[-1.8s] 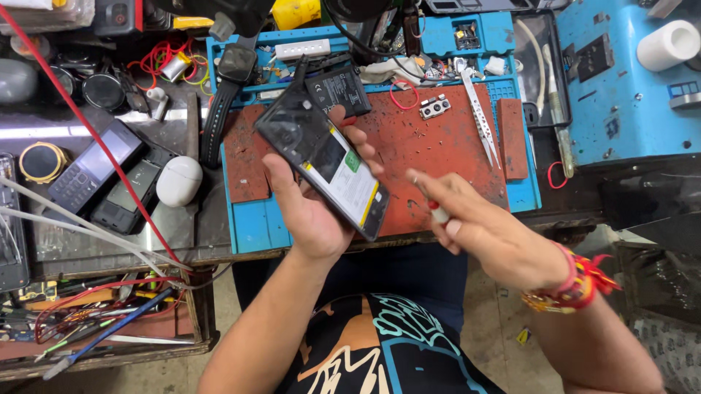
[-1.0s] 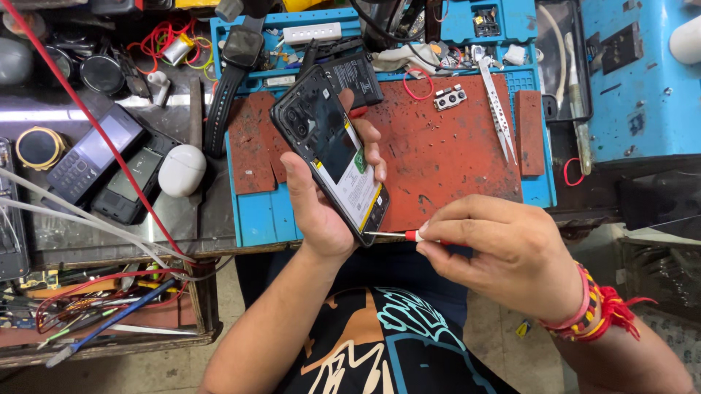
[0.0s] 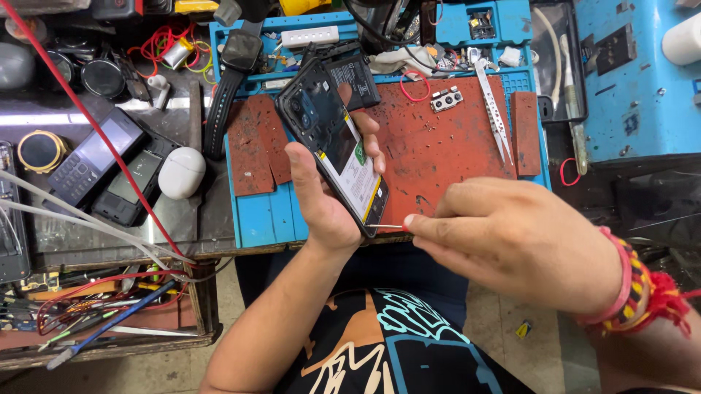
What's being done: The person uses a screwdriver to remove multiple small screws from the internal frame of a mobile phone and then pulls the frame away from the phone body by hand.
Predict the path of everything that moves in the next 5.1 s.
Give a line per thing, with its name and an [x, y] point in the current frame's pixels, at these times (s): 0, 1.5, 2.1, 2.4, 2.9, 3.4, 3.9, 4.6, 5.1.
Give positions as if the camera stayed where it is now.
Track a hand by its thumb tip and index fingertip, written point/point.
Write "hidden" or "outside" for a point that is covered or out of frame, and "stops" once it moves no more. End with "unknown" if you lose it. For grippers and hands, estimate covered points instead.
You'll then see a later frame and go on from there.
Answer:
black smartphone with exposed battery: [332, 149] [315, 140] [305, 147] [305, 146] [304, 149] [304, 147] [316, 142] [328, 140] [328, 141]
red and white precision screwdriver: [425, 228] [438, 186] [435, 180] [435, 182] [442, 144] [450, 156] [458, 168] [438, 174] [434, 173]
left hand: [281, 150]/[344, 97] [279, 177]/[301, 89] [283, 197]/[280, 100] [282, 197]/[278, 100] [282, 195]/[279, 102] [281, 191]/[281, 102] [284, 183]/[298, 94] [286, 171]/[336, 97] [287, 171]/[332, 96]
right hand: [428, 253]/[412, 226] [447, 220]/[423, 181] [443, 212]/[420, 145] [451, 200]/[428, 179] [447, 163]/[427, 127] [453, 170]/[417, 137] [454, 182]/[455, 160] [434, 188]/[433, 173] [437, 190]/[429, 175]

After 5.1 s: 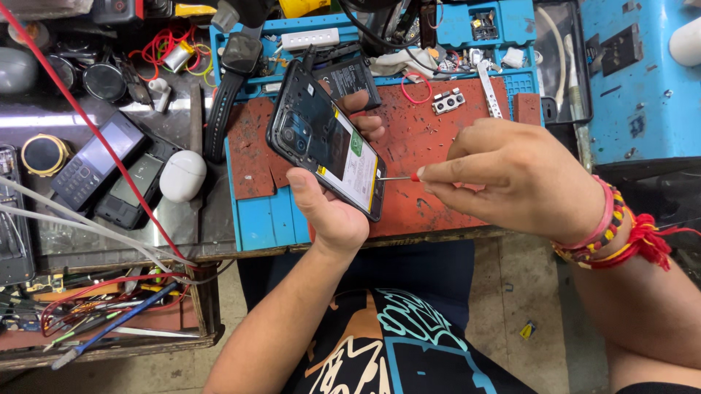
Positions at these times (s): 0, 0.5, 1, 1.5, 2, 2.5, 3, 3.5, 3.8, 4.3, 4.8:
red and white precision screwdriver: [433, 175] [429, 172] [426, 171] [434, 173] [431, 172] [437, 169] [435, 172] [435, 172] [434, 171] [431, 171] [443, 157]
right hand: [436, 192]/[428, 177] [437, 189]/[427, 174] [437, 184]/[426, 173] [442, 182]/[445, 173] [442, 189]/[426, 177] [435, 190]/[426, 147] [438, 182]/[435, 168] [438, 182]/[437, 168] [437, 182]/[434, 166] [447, 186]/[430, 174] [448, 172]/[436, 149]

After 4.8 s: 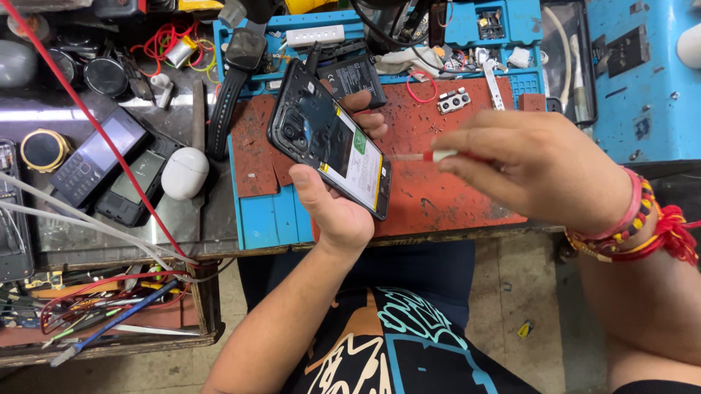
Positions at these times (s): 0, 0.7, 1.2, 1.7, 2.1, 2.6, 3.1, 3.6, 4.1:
red and white precision screwdriver: [448, 156] [405, 183] [436, 142] [480, 143] [455, 186] [447, 186] [444, 183] stops
right hand: [453, 172]/[441, 148] [388, 191]/[396, 174] [426, 148]/[432, 134] [455, 168]/[443, 123] [458, 197]/[452, 181] [446, 195]/[443, 183] [442, 198]/[440, 185] [443, 186]/[442, 173] [446, 199]/[436, 147]

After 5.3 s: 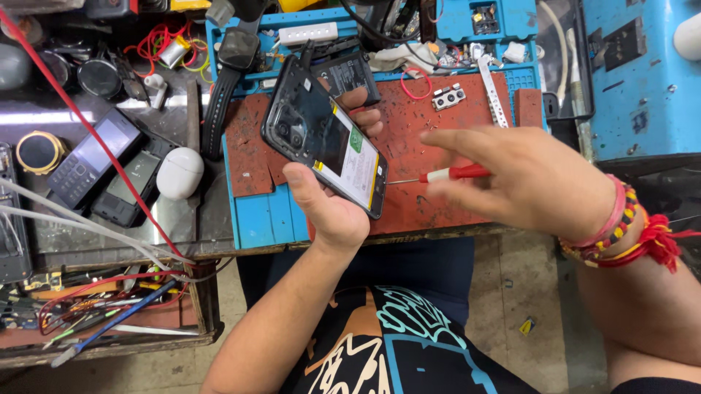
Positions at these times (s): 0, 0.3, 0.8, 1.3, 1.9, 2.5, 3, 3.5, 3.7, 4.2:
right hand: [441, 195]/[433, 144] [444, 183]/[444, 171] [444, 184]/[448, 173] [444, 182]/[449, 171] [443, 182]/[442, 169] [444, 195]/[430, 150] [452, 194]/[438, 178] [438, 188]/[435, 157] [438, 199]/[426, 171] [456, 187]/[443, 170]

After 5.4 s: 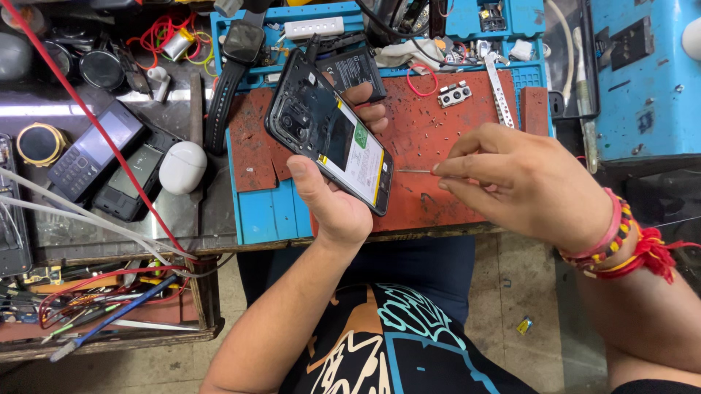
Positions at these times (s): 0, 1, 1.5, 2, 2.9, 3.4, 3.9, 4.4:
red and white precision screwdriver: [449, 171] [438, 168] [444, 167] [441, 163] [441, 168] [445, 170] [460, 151] [410, 172]
right hand: [452, 189]/[445, 176] [456, 186]/[437, 174] [467, 172]/[475, 168] [460, 183]/[446, 170] [461, 185]/[448, 172] [451, 184]/[441, 166] [459, 153]/[444, 135] [396, 186]/[401, 167]

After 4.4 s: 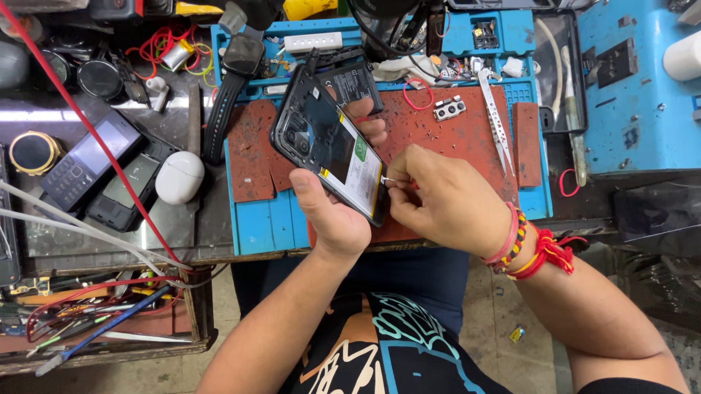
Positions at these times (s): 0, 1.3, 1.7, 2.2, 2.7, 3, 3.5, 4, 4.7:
red and white precision screwdriver: [407, 184] hidden [458, 179] [448, 179] [446, 178] [456, 180] [450, 167] [452, 171] [446, 176]
left hand: [287, 176]/[335, 104] [290, 172]/[337, 100] [293, 168]/[351, 103] [289, 172]/[344, 101] [296, 171]/[356, 105] [295, 170]/[355, 106] [292, 168]/[352, 105] [294, 168]/[353, 105] [293, 168]/[351, 99]
right hand: [394, 198]/[400, 179] [474, 172]/[440, 127] [453, 191]/[453, 171] [441, 189]/[445, 176] [451, 193]/[444, 179] [461, 182]/[442, 173] [461, 178]/[449, 176] [451, 190]/[448, 142] [453, 189]/[446, 172]

